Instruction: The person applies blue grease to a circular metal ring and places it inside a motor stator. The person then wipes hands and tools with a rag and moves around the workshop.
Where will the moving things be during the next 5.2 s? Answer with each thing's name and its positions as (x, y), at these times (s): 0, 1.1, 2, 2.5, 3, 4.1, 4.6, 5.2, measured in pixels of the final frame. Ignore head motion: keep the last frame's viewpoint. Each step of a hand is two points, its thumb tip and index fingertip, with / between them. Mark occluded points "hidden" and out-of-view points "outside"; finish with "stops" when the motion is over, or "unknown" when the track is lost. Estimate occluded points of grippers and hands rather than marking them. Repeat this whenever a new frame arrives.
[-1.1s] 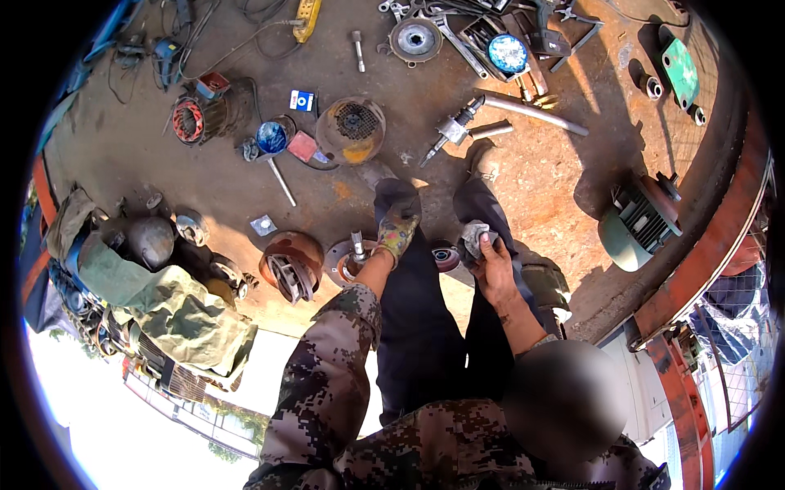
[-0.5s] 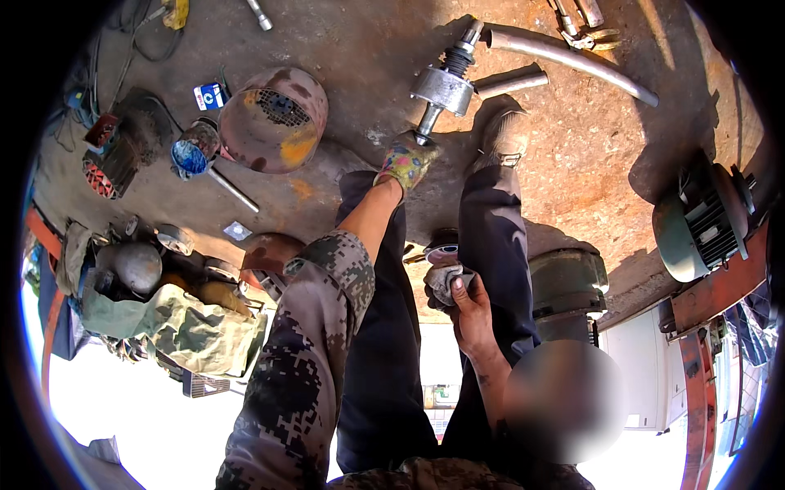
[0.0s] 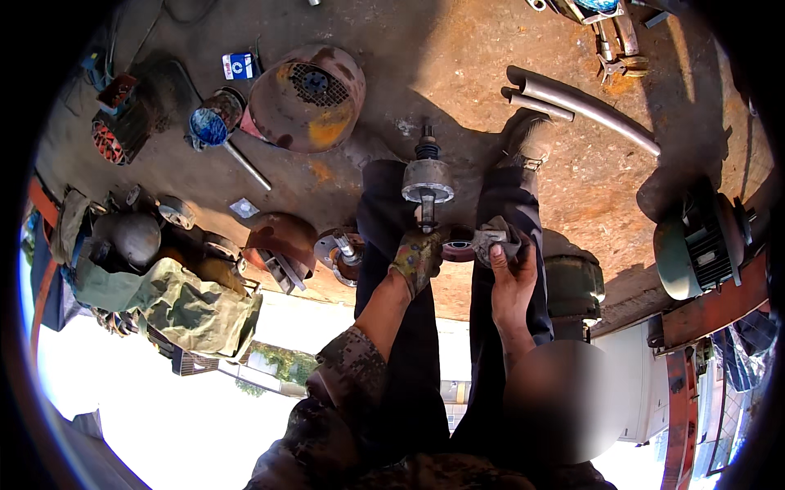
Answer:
metal motor rotor with shaft: (427, 180) (412, 178) (458, 183) (427, 181) (413, 175) (408, 176) (412, 176) (400, 173)
dirty gray rag: (495, 239) (491, 178) (482, 173) (477, 169) (485, 198) (468, 170) (485, 200) (448, 212)
left hand: (446, 233)/(444, 238) (450, 240)/(459, 241) (473, 243)/(474, 231) (469, 239)/(476, 242) (455, 229)/(457, 236) (450, 241)/(456, 244) (458, 237)/(470, 239) (450, 252)/(448, 251)
right hand: (498, 241)/(506, 222) (480, 181)/(499, 167) (411, 197)/(404, 186) (465, 176)/(471, 164) (476, 177)/(476, 172) (461, 174)/(465, 163) (479, 190)/(478, 181) (463, 233)/(432, 218)

